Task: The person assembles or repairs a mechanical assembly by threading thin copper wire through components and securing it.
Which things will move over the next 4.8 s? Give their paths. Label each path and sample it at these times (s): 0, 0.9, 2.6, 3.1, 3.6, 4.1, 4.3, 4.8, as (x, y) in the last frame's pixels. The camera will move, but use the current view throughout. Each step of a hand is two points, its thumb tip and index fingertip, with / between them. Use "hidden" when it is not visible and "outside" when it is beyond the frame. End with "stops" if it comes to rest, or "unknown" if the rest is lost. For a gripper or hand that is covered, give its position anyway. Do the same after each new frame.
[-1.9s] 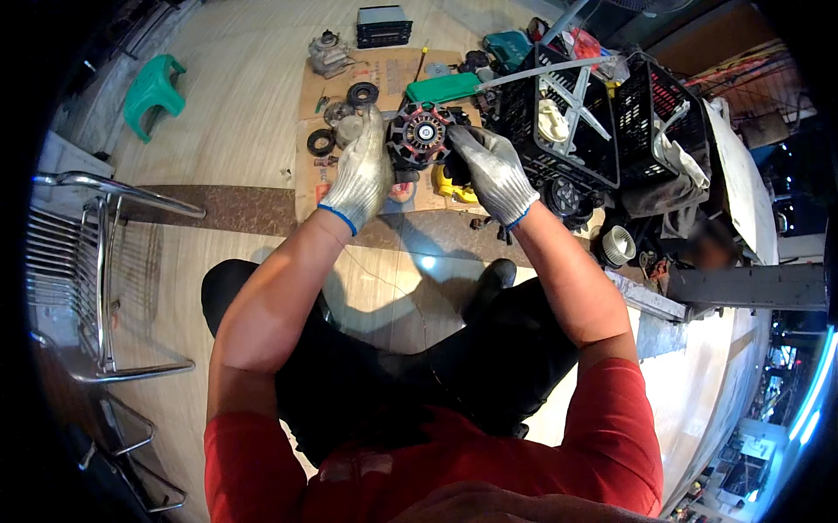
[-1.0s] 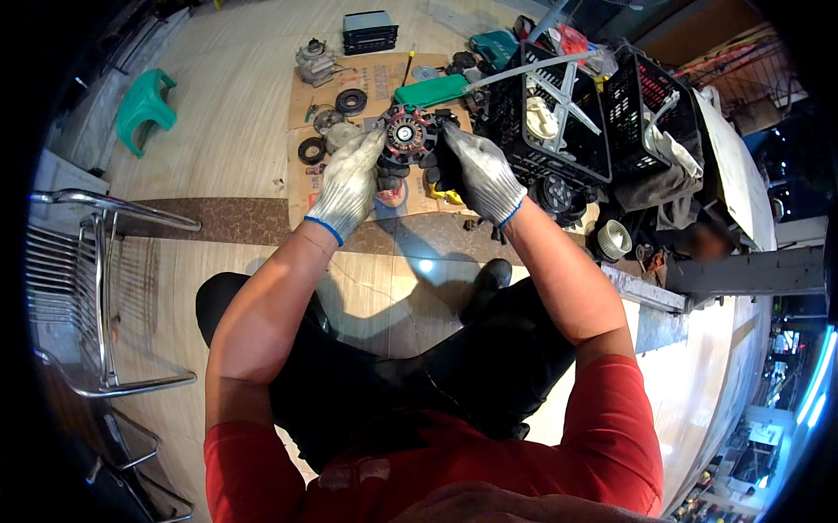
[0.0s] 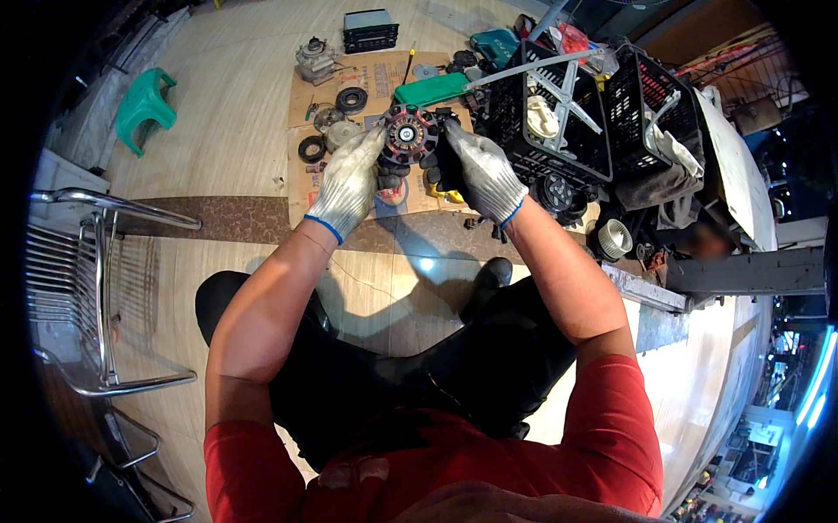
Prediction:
round motor armature with copper windings: (407, 135) (412, 135) (410, 137) (412, 136) (406, 138) (389, 137) (377, 136) (411, 155)
left hand: (378, 126)/(393, 127) (367, 124)/(391, 134) (365, 121)/(399, 141) (368, 122)/(399, 133) (364, 125)/(395, 136) (355, 119)/(379, 125) (340, 117)/(361, 125) (362, 120)/(371, 130)
right hand: (447, 126)/(431, 142) (442, 130)/(432, 153) (444, 131)/(433, 154) (453, 132)/(441, 145) (453, 123)/(435, 145) (419, 135)/(423, 149) (401, 141)/(410, 155) (432, 144)/(439, 149)

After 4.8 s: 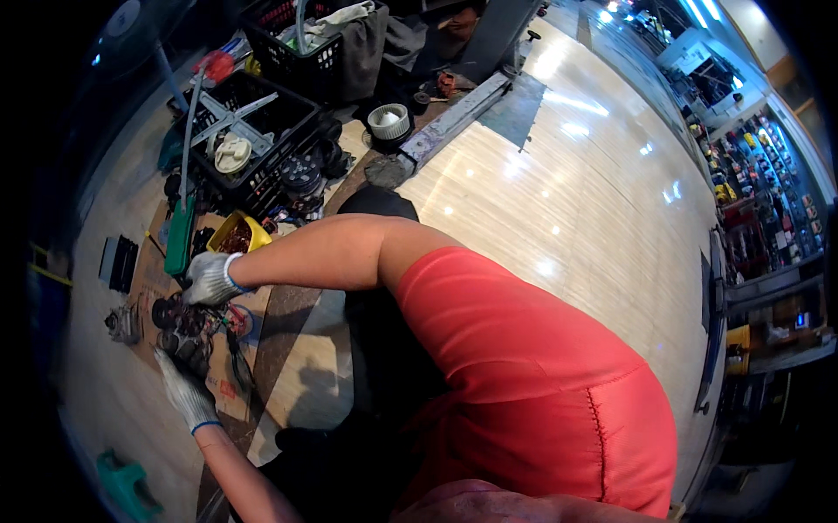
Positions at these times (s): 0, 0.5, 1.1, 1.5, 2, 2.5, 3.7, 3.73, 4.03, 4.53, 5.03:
round motor armature with copper windings: (194, 318) (216, 281) (239, 299) (275, 316) (261, 316) stops
thin copper wire: hidden (220, 460) (221, 470) (217, 485) (214, 478) (207, 445) (161, 374) (161, 375) (168, 377) stops
left hand: (153, 352)/(168, 340) (136, 360)/(156, 343) (129, 366)/(148, 347) (142, 373)/(161, 362) (153, 369)/(155, 364) (162, 343)/(161, 335) (119, 385)/(122, 356) (120, 385)/(122, 357) (117, 393)/(122, 361) (127, 378)/(127, 355) (123, 383)/(131, 357)
right hand: (184, 304)/(196, 292) (215, 269)/(227, 268) (246, 283)/(249, 282) (273, 304)/(285, 298) (270, 304)/(286, 308) (178, 384)/(210, 408) (157, 366)/(180, 382) (158, 366)/(181, 382) (169, 363)/(188, 381) (170, 361)/(189, 378) (174, 364)/(196, 379)

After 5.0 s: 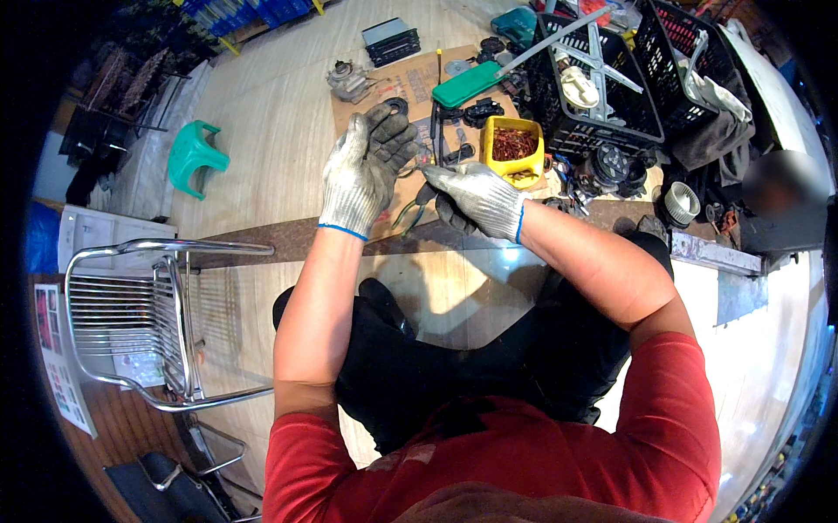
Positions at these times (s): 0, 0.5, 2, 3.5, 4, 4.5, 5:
thin copper wire: (410, 171) (405, 173) (438, 156) (422, 172) (441, 166) (424, 146) (400, 157)
left hand: (352, 118)/(383, 113) (348, 117)/(373, 117) (427, 160)/(437, 164) (364, 128)/(396, 123) (432, 176)/(435, 177) (408, 141)/(418, 136) (365, 128)/(390, 113)
right hand: (426, 168)/(426, 197) (429, 196)/(425, 187) (462, 156)/(449, 152) (440, 178)/(448, 185) (458, 166)/(464, 156) (430, 151)/(440, 166) (431, 184)/(414, 177)

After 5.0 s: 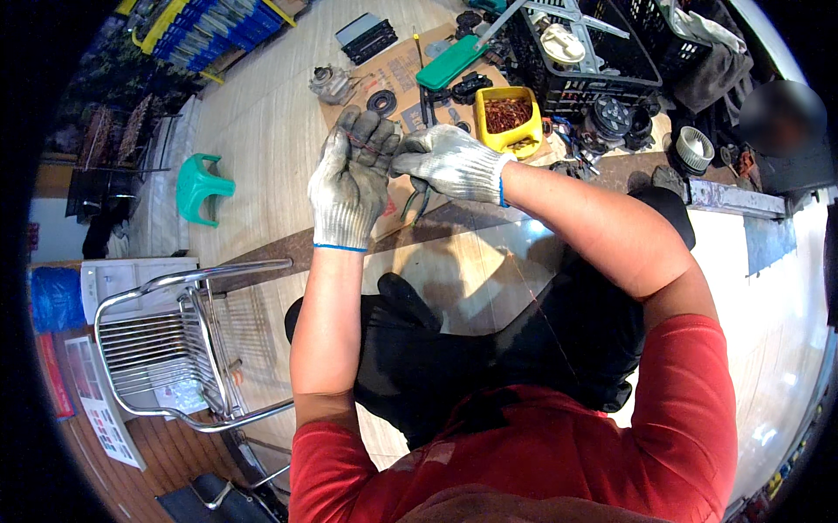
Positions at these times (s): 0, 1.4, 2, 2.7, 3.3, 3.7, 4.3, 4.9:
thin copper wire: (375, 152) (376, 144) (374, 158) (384, 168) (415, 151) (389, 137) (379, 142) (385, 171)
left hand: (332, 131)/(355, 110) (343, 130)/(373, 112) (343, 134)/(369, 124) (320, 129)/(350, 119) (401, 158)/(416, 153) (361, 129)/(396, 123) (346, 131)/(374, 112) (332, 137)/(369, 125)
right hand: (411, 171)/(394, 168) (407, 168)/(405, 174) (396, 171)/(393, 175) (405, 173)/(409, 171) (423, 140)/(435, 137) (405, 153)/(425, 159) (404, 171)/(406, 175) (425, 172)/(439, 178)

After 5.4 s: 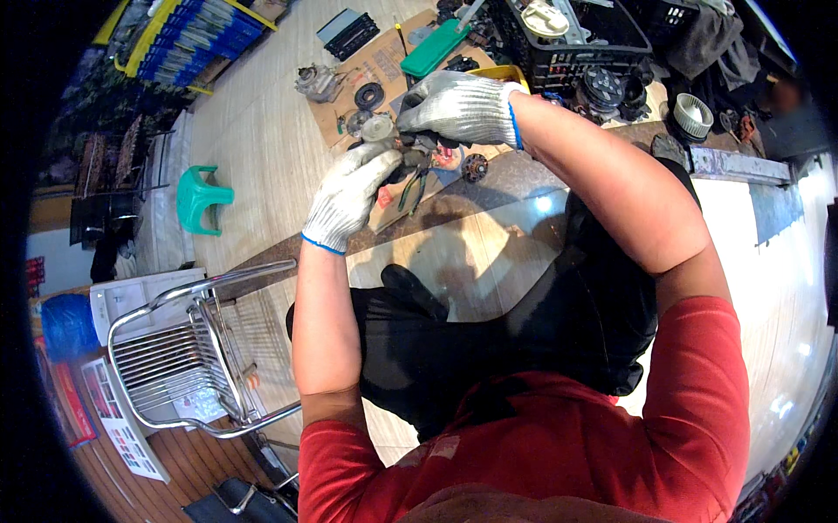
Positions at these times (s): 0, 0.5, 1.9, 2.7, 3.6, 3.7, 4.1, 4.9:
thin copper wire: (397, 144) (360, 128) (385, 136) (354, 147) (387, 146) (397, 142) (422, 153) (384, 123)
left hand: (394, 156)/(398, 146) (339, 129)/(361, 107) (385, 147)/(390, 139) (317, 131)/(334, 110) (361, 133)/(388, 129) (380, 139)/(405, 140) (426, 177)/(426, 163) (376, 131)/(386, 121)
right hand: (397, 141)/(404, 126) (395, 154)/(401, 159) (395, 138)/(418, 143) (380, 169)/(384, 162) (409, 170)/(429, 171) (414, 166)/(434, 166) (422, 148)/(436, 153) (393, 125)/(394, 133)

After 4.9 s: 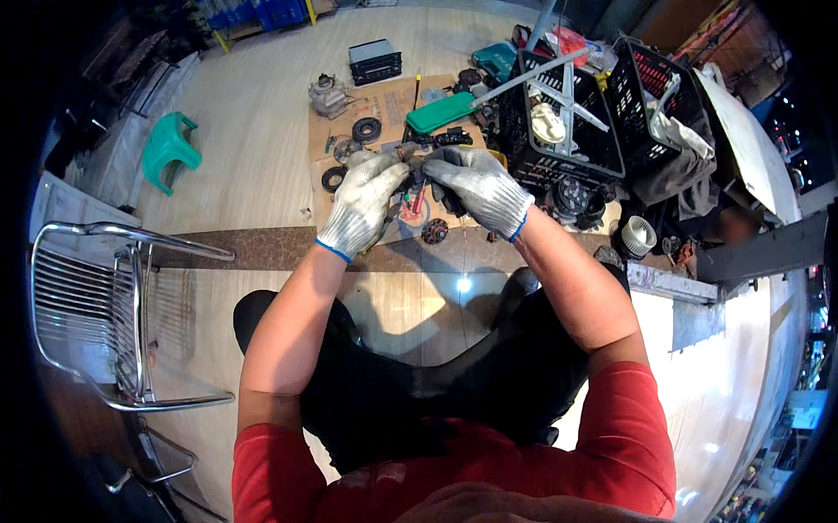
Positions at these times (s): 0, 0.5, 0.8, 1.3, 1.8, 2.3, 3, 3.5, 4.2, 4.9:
thin copper wire: (411, 162) (394, 156) (376, 167) (390, 179) (414, 194) (404, 164) (379, 182) (405, 173) (402, 163) (382, 180)
left hand: (399, 165)/(406, 160) (380, 144)/(398, 129) (353, 136)/(380, 126) (345, 134)/(362, 146) (405, 203)/(402, 206) (394, 166)/(403, 167) (361, 137)/(380, 136) (396, 171)/(408, 183) (392, 169)/(398, 161) (357, 132)/(382, 132)
right hand: (427, 168)/(419, 175) (415, 193)/(416, 199) (405, 202)/(407, 212) (417, 186)/(419, 200) (440, 184)/(447, 191) (425, 194)/(416, 195) (405, 208)/(401, 200) (428, 185)/(443, 199) (425, 191)/(418, 195) (408, 208)/(413, 214)

